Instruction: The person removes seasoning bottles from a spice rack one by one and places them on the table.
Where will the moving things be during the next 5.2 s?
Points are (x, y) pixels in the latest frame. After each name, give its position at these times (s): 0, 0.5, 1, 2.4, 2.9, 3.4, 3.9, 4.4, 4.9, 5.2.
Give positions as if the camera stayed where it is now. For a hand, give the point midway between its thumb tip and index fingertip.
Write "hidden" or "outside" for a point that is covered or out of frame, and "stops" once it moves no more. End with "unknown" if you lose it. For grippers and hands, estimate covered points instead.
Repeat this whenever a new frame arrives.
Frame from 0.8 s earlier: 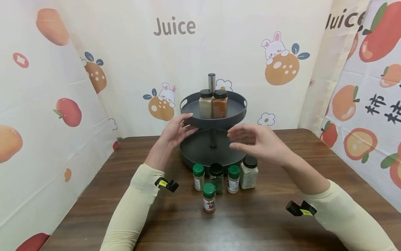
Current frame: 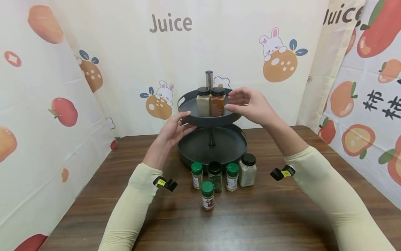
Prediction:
black-lidded jar of orange-red spice: (217, 102) (217, 102) (218, 102) (219, 97) (227, 92) (229, 109) (233, 123) (234, 131) (233, 141) (232, 154)
right hand: (228, 101) (220, 98) (213, 102) (214, 93) (221, 87) (223, 105) (229, 120) (230, 130) (228, 138) (226, 153)

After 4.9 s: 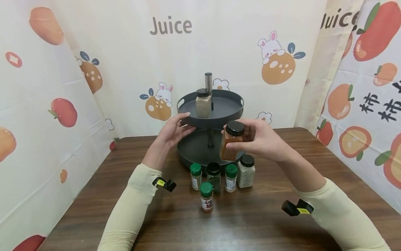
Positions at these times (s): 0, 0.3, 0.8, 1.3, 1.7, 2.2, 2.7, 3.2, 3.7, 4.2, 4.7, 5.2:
black-lidded jar of orange-red spice: (232, 142) (231, 155) (230, 174) (228, 189) (228, 196) (227, 197) (228, 197) (227, 197) stops
right hand: (228, 139) (225, 153) (225, 172) (223, 190) (222, 197) (222, 199) (222, 199) (223, 193) (224, 191) (222, 189) (226, 180) (229, 168)

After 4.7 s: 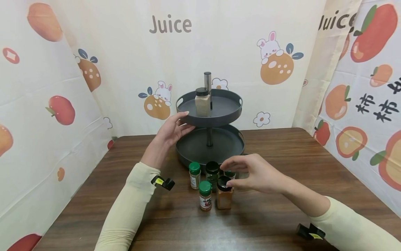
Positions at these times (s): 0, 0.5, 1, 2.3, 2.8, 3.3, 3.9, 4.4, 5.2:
black-lidded jar of beige powder: (202, 102) (202, 102) (202, 102) (202, 102) (202, 103) (202, 103) (202, 103) (202, 100) (206, 90)
right hand: (225, 178) (228, 167) (225, 128) (203, 96) (198, 102) (198, 107) (199, 106) (199, 101) (201, 90)

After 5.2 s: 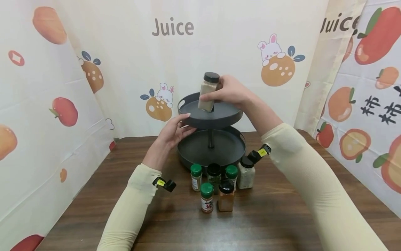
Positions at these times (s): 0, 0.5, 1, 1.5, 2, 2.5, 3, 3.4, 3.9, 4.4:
black-lidded jar of beige powder: (208, 92) (217, 107) (223, 132) (232, 146) (239, 156) (248, 175) (249, 184) (248, 189) (247, 194) (246, 196)
right hand: (203, 93) (208, 109) (214, 134) (224, 150) (232, 162) (242, 180) (244, 190) (242, 194) (242, 199) (241, 201)

